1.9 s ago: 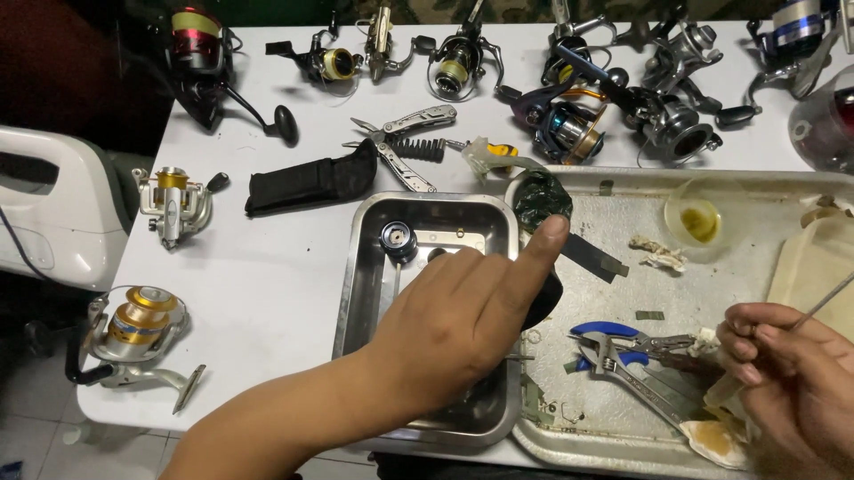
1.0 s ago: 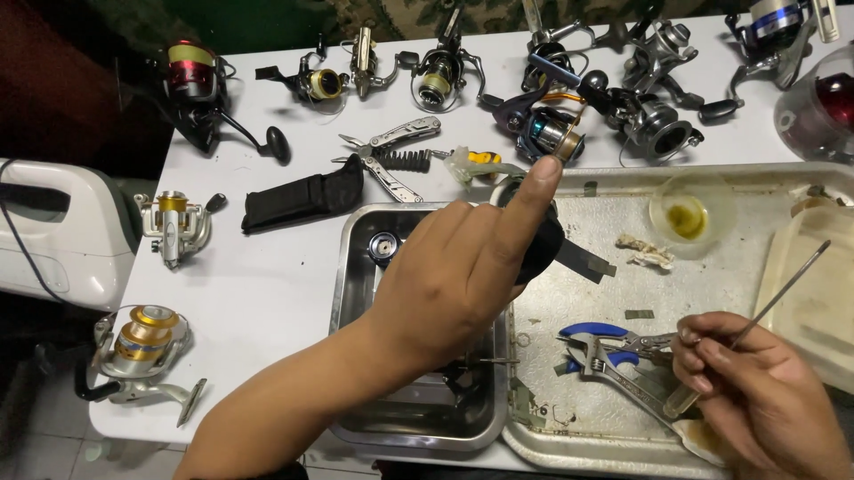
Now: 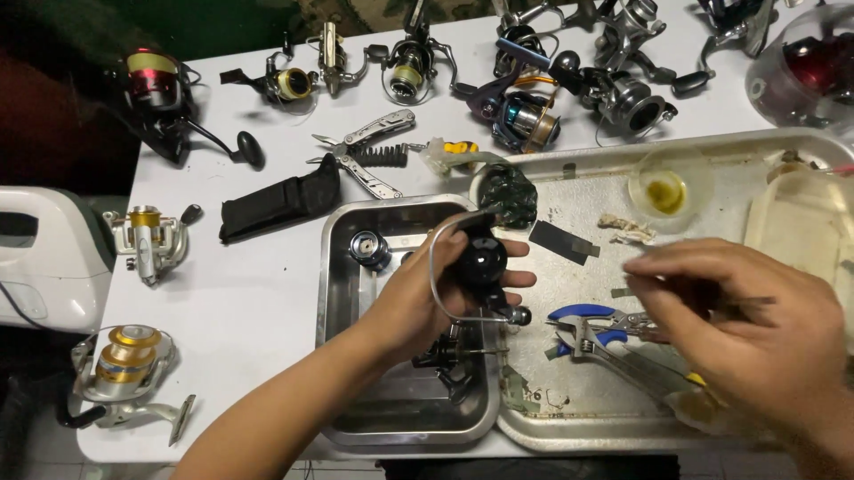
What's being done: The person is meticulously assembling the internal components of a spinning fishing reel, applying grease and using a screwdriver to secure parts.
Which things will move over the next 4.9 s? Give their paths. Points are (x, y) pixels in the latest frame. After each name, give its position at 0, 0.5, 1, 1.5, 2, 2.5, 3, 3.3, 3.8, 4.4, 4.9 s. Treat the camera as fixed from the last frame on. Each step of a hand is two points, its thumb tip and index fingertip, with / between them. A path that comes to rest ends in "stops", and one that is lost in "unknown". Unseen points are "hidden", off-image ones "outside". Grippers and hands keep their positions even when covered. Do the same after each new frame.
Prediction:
black reel rotor with wire bail: (480, 264) (489, 294) (494, 300) (496, 306) (502, 309) (505, 312) (509, 306) (510, 310) (509, 320) (486, 297) (492, 300)
long screwdriver with translucent handle: (741, 307) (550, 307) (546, 305) (542, 308) (542, 327) (553, 309) (551, 322) (553, 323) (569, 326) (595, 214) (579, 256)
left hand: (459, 233)/(495, 221) (473, 262)/(503, 245) (480, 273)/(505, 250) (486, 282)/(503, 254) (490, 286)/(508, 258) (492, 283)/(512, 262) (500, 290)/(512, 260) (498, 287)/(513, 257) (502, 290)/(517, 267) (487, 268)/(505, 266) (495, 272)/(510, 270)
right hand: (636, 286)/(635, 272) (510, 277)/(516, 267) (513, 283)/(514, 267) (518, 286)/(518, 270) (517, 284)/(511, 275) (523, 291)/(514, 261) (523, 295)/(522, 281) (530, 291)/(531, 271) (518, 297)/(525, 275) (623, 232)/(588, 202) (581, 283)/(574, 257)

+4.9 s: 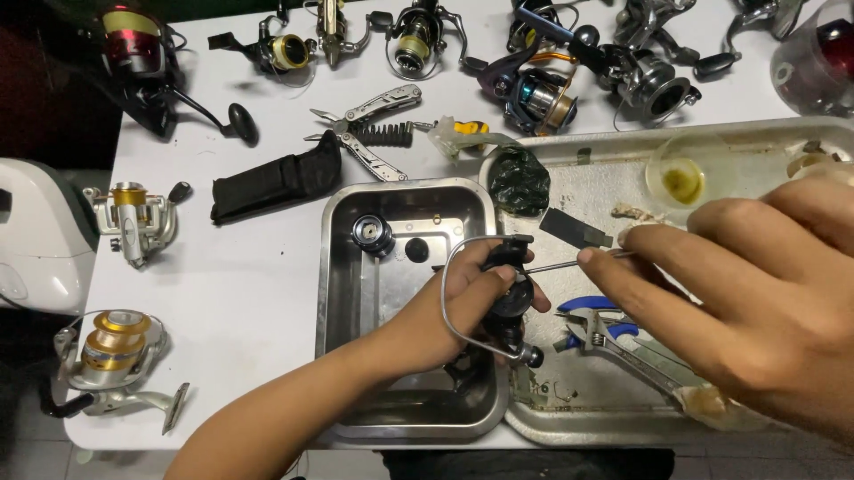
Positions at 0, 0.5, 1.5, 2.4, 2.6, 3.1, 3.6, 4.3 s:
black reel rotor with wire bail: (508, 295) (513, 296) (510, 295) (494, 271) (473, 270) (470, 269) (460, 263) (442, 261)
long screwdriver with translucent handle: (617, 255) (613, 259) (697, 232) (636, 230) (602, 243) (584, 260) (573, 260) (554, 273)
left hand: (513, 266)/(527, 263) (515, 267)/(532, 260) (506, 266)/(523, 251) (493, 261)/(499, 228) (473, 264)/(479, 228) (468, 271)/(467, 230) (467, 280)/(473, 226) (453, 269)/(475, 242)
right hand: (618, 284)/(609, 255) (604, 277)/(599, 257) (547, 295)/(592, 266) (534, 278)/(583, 246) (545, 263)/(556, 235) (581, 276)/(550, 266) (575, 266)/(537, 254) (525, 290)/(509, 264)

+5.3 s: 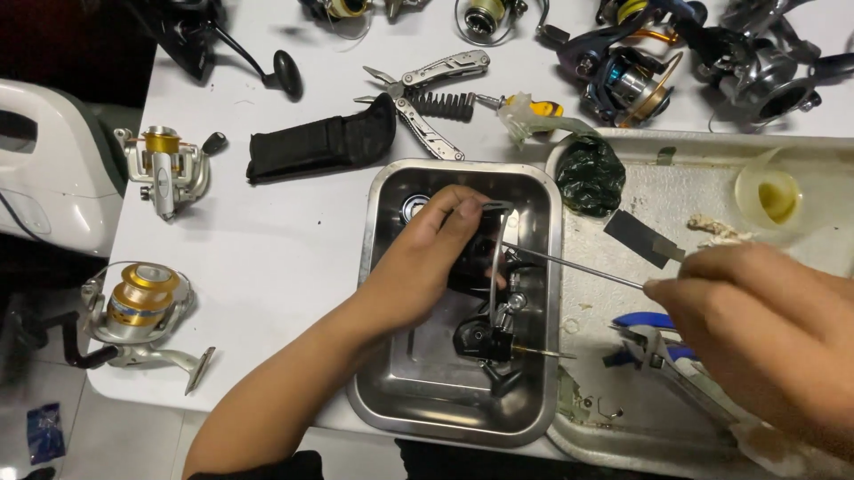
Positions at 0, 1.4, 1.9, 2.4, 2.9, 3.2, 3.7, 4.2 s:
black reel rotor with wire bail: (478, 261) (491, 285) (486, 281) (483, 281) (486, 286) (488, 289) (490, 297) (482, 284)
long screwdriver with translucent handle: (640, 287) (617, 313) (614, 300) (612, 301) (608, 305) (611, 311) (611, 325) (643, 292)
left hand: (475, 204)/(491, 217) (492, 243)/(501, 248) (481, 227)/(496, 242) (480, 237)/(494, 240) (487, 246)/(496, 244) (484, 254)/(490, 244) (493, 266)/(494, 255) (470, 227)/(492, 237)
right hand: (682, 323)/(657, 286) (646, 335)/(620, 311) (658, 327)/(611, 301) (652, 335)/(603, 296) (642, 331)/(601, 300) (661, 340)/(602, 305) (633, 342)/(595, 314) (656, 308)/(610, 269)

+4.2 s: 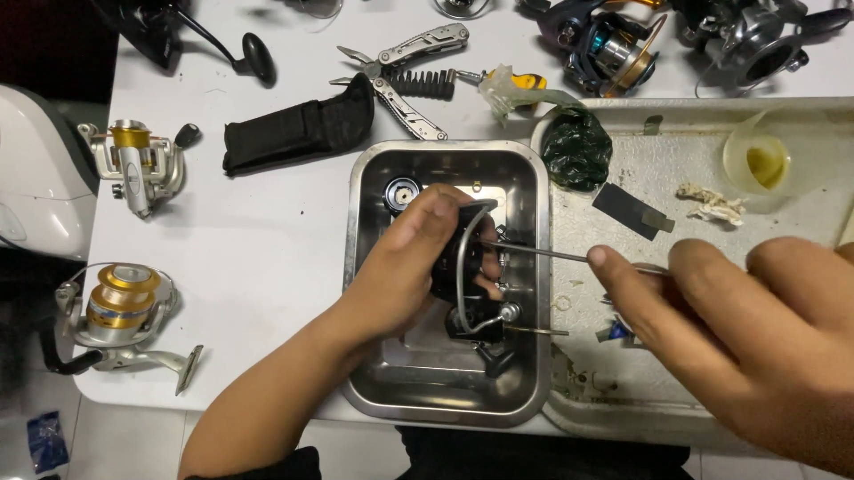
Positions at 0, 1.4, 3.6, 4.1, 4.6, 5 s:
black reel rotor with wire bail: (467, 267) (468, 273) (464, 215) (525, 269) (548, 296) (536, 309)
long screwdriver with translucent handle: (630, 265) (616, 247) (779, 254) (726, 231) (757, 266) (757, 266)
left hand: (451, 208)/(476, 218) (456, 203)/(468, 230) (435, 229)/(451, 151) (512, 306)/(481, 264) (482, 310)/(541, 253) (510, 297)/(548, 289)
right hand: (644, 281)/(595, 244) (616, 265)/(577, 231) (793, 313)/(792, 263) (706, 304)/(730, 233) (570, 325)/(579, 285) (558, 338)/(568, 294)

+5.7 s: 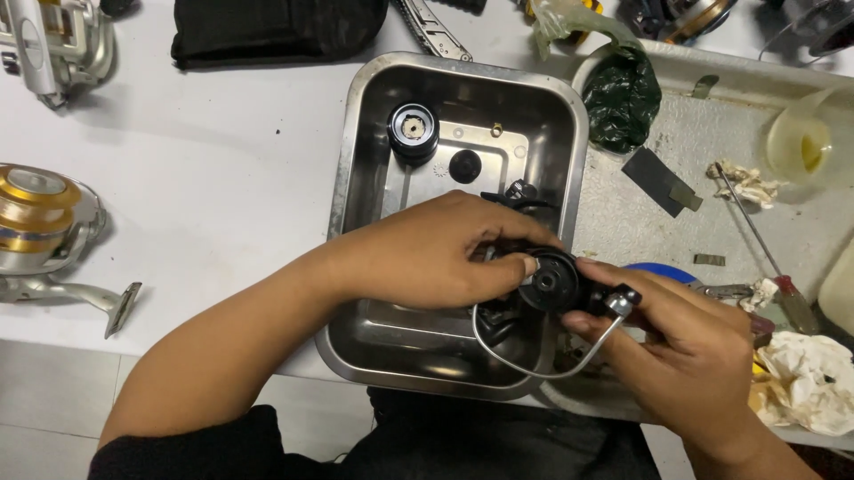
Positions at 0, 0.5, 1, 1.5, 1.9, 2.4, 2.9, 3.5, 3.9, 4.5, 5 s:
black reel rotor with wire bail: (548, 283) (553, 280) (554, 289) (557, 279) (566, 283) (587, 291) (579, 288) (596, 292) (600, 288) (612, 261) (620, 263)
left hand: (533, 261)/(565, 265) (534, 261)/(573, 242) (553, 275)/(548, 259) (553, 236)/(560, 224) (565, 271)/(536, 252) (598, 244)/(566, 255) (560, 158)/(566, 148) (581, 269)/(573, 254) (582, 285)/(606, 245) (593, 268)/(637, 204) (603, 218)/(624, 207)
right hand: (568, 314)/(590, 263) (574, 312)/(593, 264) (581, 310)/(585, 266) (588, 301)/(596, 256) (585, 306)/(600, 262) (599, 305)/(620, 270) (611, 309)/(621, 271) (617, 314)/(636, 280) (625, 311)/(642, 279) (629, 302)/(648, 252) (638, 297)/(651, 250)

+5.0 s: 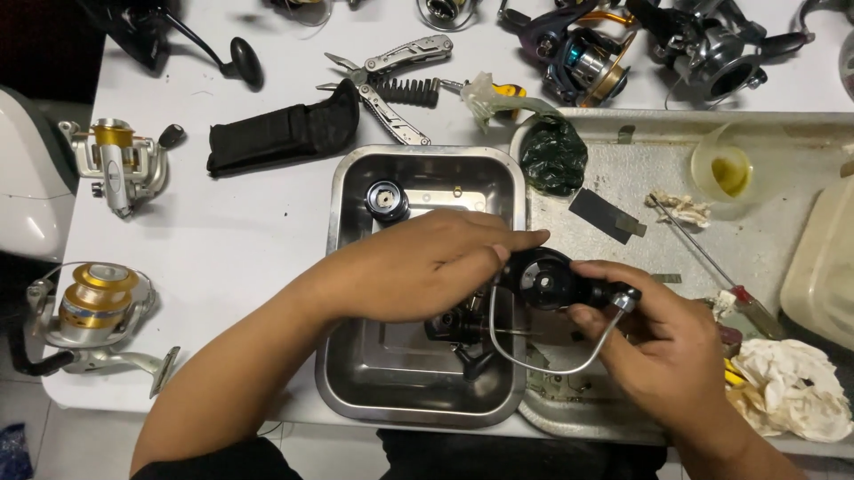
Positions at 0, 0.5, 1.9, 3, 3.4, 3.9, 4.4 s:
black reel rotor with wire bail: (546, 283) (553, 282) (569, 278) (393, 291) (399, 291) (396, 286) (394, 286)
black reel spool with teal line: (387, 203) (387, 203) (387, 203) (387, 203) (387, 203) (381, 205) (457, 157)
left hand: (500, 247)/(540, 238) (500, 247)/(546, 240) (516, 298)/(567, 234) (370, 304)/(372, 275) (374, 299)/(378, 274) stops
right hand: (576, 312)/(579, 271) (587, 305)/(583, 268) (594, 299)/(601, 243) (626, 288)/(606, 246) (471, 206)/(469, 193) (395, 221)/(366, 189) (470, 134)/(437, 127)

